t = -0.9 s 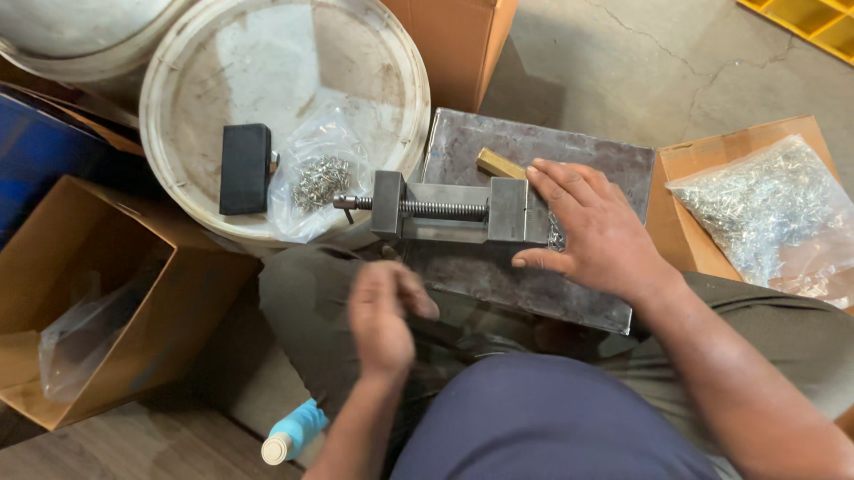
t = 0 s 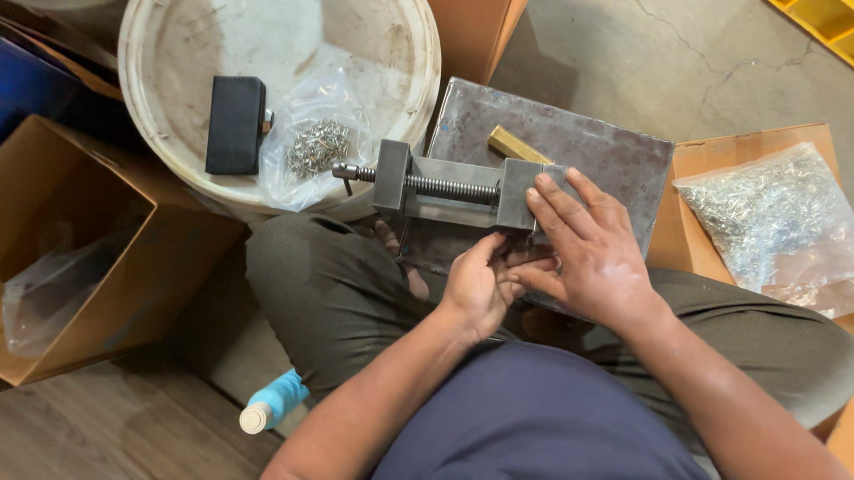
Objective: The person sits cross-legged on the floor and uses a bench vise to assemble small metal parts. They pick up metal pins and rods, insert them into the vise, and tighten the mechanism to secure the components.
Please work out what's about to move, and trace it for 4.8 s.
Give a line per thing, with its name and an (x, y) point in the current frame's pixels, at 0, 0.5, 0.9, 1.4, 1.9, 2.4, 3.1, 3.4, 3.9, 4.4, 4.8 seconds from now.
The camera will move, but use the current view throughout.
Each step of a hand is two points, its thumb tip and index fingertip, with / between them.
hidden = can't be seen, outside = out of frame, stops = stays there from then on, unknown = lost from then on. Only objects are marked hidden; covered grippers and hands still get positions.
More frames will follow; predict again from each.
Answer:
small cluster of metal pins: hidden hidden (563, 236) (563, 236) (563, 236) (563, 236) (563, 236) (552, 246) (563, 245) (571, 251) (570, 242)
left hand: (498, 233)/(532, 234) (496, 228)/(530, 230) (510, 233)/(534, 237) (518, 239)/(532, 244) (407, 245)/(423, 252) (310, 123)/(312, 137) (280, 116)/(287, 141) (272, 135)/(281, 154) (305, 198)/(298, 195) (366, 236)/(358, 243) (566, 291)/(558, 285)
right hand: (522, 277)/(535, 194) (521, 312)/(538, 232) (578, 292)/(588, 244) (579, 292)/(583, 249) (599, 300)/(596, 268) (596, 292)/(593, 269) (584, 248)/(589, 229) (541, 255)/(545, 216) (571, 245)/(571, 233) (571, 271)/(576, 251) (577, 257)/(581, 247)

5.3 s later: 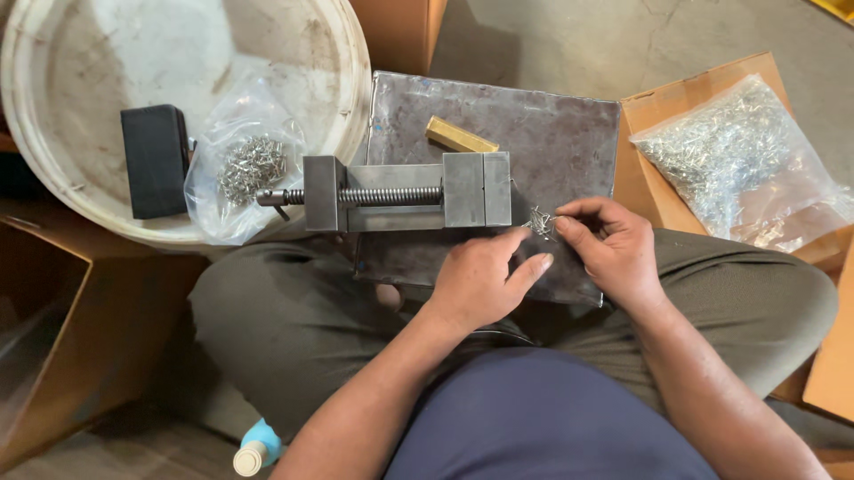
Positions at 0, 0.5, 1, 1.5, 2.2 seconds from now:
single thin metal pin: hidden (542, 241) (540, 243) (539, 247) (567, 207)
left hand: (549, 259)/(531, 234) (547, 259)/(542, 245) (538, 255)/(544, 255) (537, 256)/(533, 264) (539, 251)/(541, 253)
right hand: (562, 223)/(562, 213) (550, 239)/(553, 232) (548, 245)/(553, 239) (550, 257)/(543, 238) (577, 213)/(577, 205)

